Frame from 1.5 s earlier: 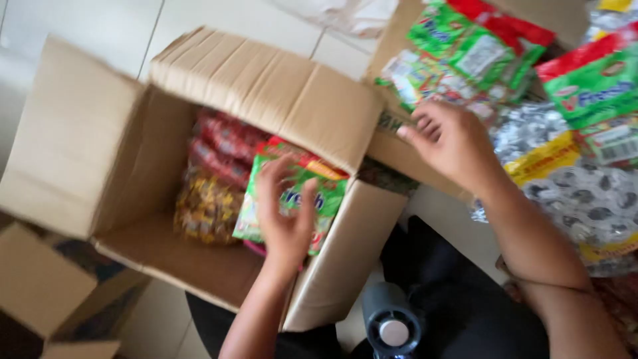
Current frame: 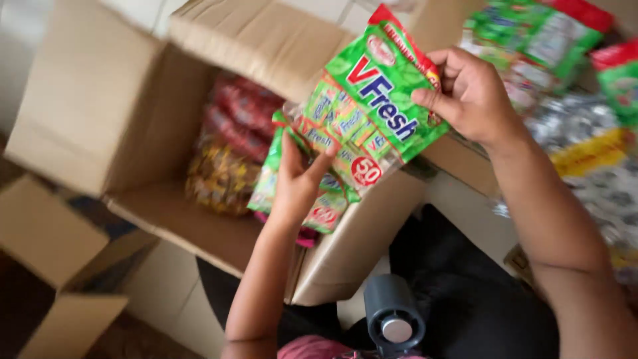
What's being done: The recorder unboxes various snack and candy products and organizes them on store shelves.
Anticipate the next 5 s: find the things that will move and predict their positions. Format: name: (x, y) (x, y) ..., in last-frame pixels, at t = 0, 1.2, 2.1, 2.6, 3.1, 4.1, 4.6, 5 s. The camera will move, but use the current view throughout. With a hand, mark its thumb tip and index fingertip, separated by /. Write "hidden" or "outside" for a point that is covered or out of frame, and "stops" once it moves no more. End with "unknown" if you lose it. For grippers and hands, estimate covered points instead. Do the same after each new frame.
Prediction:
green VFresh gum bag: (367, 105) (314, 167) (326, 161) (326, 161) (326, 161) hidden hidden hidden
green VFresh gum bag: (538, 50) (538, 50) (538, 50) (542, 45) (519, 58) (338, 159) (347, 159) (347, 159)
green VFresh gum bag: (427, 154) (427, 154) (427, 154) (427, 154) hidden hidden hidden (435, 176)
left hand: (334, 143)/(316, 118) (307, 212)/(241, 211) (494, 107)/(545, 36) (494, 62)/(538, 33) (468, 75)/(475, 54) (320, 198)/(302, 208) (473, 239)/(464, 225) (453, 201)/(433, 185)
right hand: (416, 95)/(416, 70) (341, 159)/(355, 133) (545, 69)/(606, 30) (557, 68)/(577, 39) (544, 83)/(561, 48) (361, 145)/(379, 120) (489, 186)/(483, 181) (454, 173)/(446, 163)

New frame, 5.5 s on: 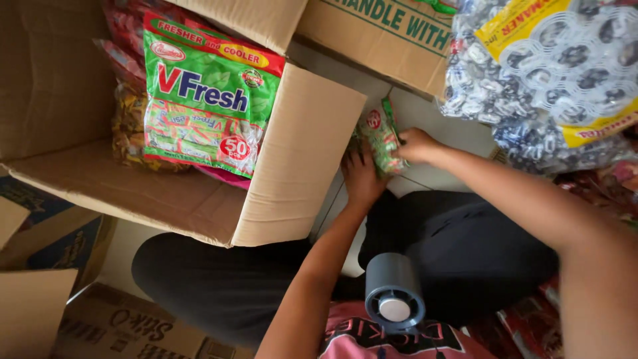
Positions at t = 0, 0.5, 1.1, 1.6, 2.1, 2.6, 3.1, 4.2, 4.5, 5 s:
green VFresh gum bag: (381, 140) (415, 188) (9, 230) (161, 251) (200, 216) (180, 215) (180, 215) (180, 215) (180, 215) hidden
green VFresh gum bag: outside outside outside outside outside outside outside (200, 71) (125, 183) (180, 246)
left hand: (391, 172)/(362, 139) (387, 204)/(308, 150) outside/(13, 220) (138, 252)/(130, 225) (180, 192)/(183, 193) (190, 164)/(176, 101) (385, 59)/outside (127, 87)/(147, 78) (97, 195)/(114, 183) (157, 221)/(108, 218)
right hand: (390, 154)/(389, 146) (440, 194)/(429, 161) (126, 269)/(62, 187) (166, 235)/(149, 230) (201, 215)/(199, 208) (305, 130)/(308, 110) outside (256, 53)/(240, 12) (122, 175)/(111, 157) (173, 237)/(172, 227)

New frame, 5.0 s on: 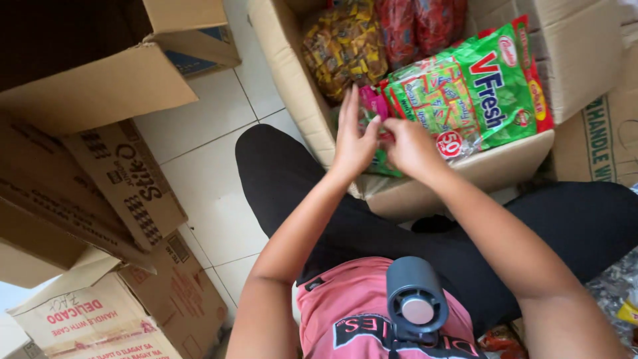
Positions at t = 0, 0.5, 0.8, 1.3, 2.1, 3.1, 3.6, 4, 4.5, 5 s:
green VFresh gum bag: (377, 150) (374, 146) (419, 131) (419, 131) (419, 131) hidden hidden hidden hidden hidden
pair of green VFresh gum bags: outside outside outside outside outside (384, 129) (384, 134) (413, 110) stops
left hand: (378, 119)/(352, 86) (372, 109)/(372, 96) (488, 83)/(481, 72) outside outside (369, 113)/(364, 101) (403, 114)/(395, 95) (462, 85)/(470, 17) outside outside
right hand: (379, 140)/(383, 132) (383, 149)/(387, 143) (508, 158)/(515, 144) outside outside (409, 171)/(412, 162) (402, 160)/(401, 156) (447, 168)/(448, 154) outside outside

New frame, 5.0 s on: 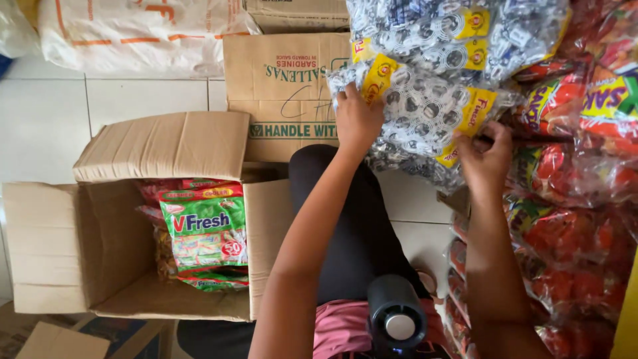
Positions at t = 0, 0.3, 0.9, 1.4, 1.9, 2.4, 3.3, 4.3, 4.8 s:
clear candy bag with yellow ends: (424, 108) (420, 108) (236, 176) (108, 246) (144, 207) (127, 219) (110, 234) stops
clear candy bag with yellow ends: hidden hidden hidden hidden hidden hidden (375, 125) (317, 154) (326, 164)
left hand: (382, 99)/(353, 86) (367, 96)/(359, 98) (153, 218)/(153, 228) (81, 295)/(87, 303) (148, 248)/(151, 247) (130, 255)/(116, 258) (370, 114)/(356, 88) (281, 167)/(269, 138) (285, 155)/(283, 149)
right hand: (459, 133)/(481, 121) (467, 125)/(477, 122) (295, 141)/(303, 140) (105, 204)/(104, 199) (131, 174)/(132, 173) (123, 188)/(115, 180) (410, 172)/(422, 155) (348, 206)/(348, 183) (373, 164)/(371, 162)

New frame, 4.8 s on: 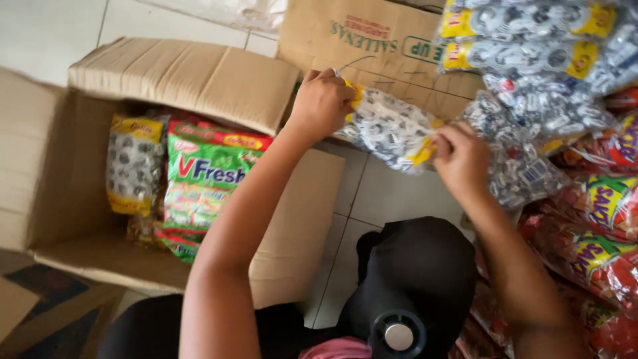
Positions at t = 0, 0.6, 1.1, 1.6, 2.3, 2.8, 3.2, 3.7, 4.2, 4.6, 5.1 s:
clear candy bag with yellow ends: (391, 128) (115, 146) (116, 160) (179, 152) (147, 172) stops
clear candy bag with yellow ends: (508, 160) (508, 160) (508, 160) (508, 160) (508, 160) (470, 149) (451, 158) (423, 116) (402, 139) (375, 146) (119, 229)
left hand: (349, 111)/(350, 104) (108, 200)/(81, 201) (114, 199)/(110, 185) (177, 186)/(176, 155) (192, 151)/(180, 120) (442, 130)/(454, 108) (455, 124)/(482, 103) (392, 119)/(398, 111) (370, 127)/(373, 118) (313, 143)/(316, 141) (13, 233)/(10, 223)
right hand: (438, 138)/(436, 135) (206, 82)/(190, 86) (131, 121)/(125, 121) (190, 119)/(194, 119) (274, 111)/(277, 106) (500, 160)/(508, 151) (494, 172)/(505, 159) (465, 153)/(465, 150) (425, 156)/(431, 147) (410, 165)/(414, 161) (119, 252)/(111, 246)

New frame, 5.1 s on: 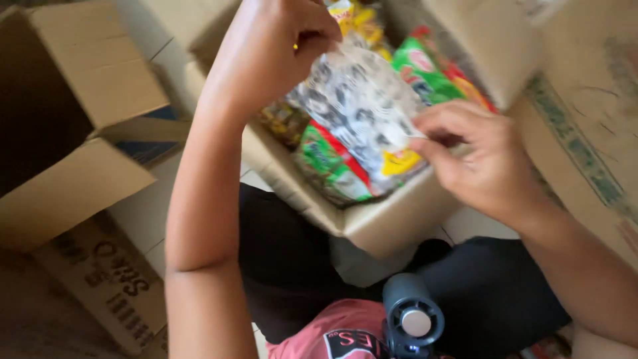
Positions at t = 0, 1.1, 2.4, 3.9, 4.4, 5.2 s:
clear candy bag with yellow ends: (357, 108) (290, 100) (281, 112) (281, 112) (281, 112) hidden
clear bag of blue-white candies: hidden hidden outside (530, 128) (317, 78) (301, 91)
left hand: (321, 48)/(332, 37) (278, 85)/(277, 83) outside (537, 98)/(553, 91) (260, 52)/(258, 47) (259, 79)/(264, 72)
right hand: (417, 141)/(422, 132) (307, 141)/(300, 131) outside (615, 164)/(631, 161) (337, 108)/(355, 99) (297, 135)/(270, 125)

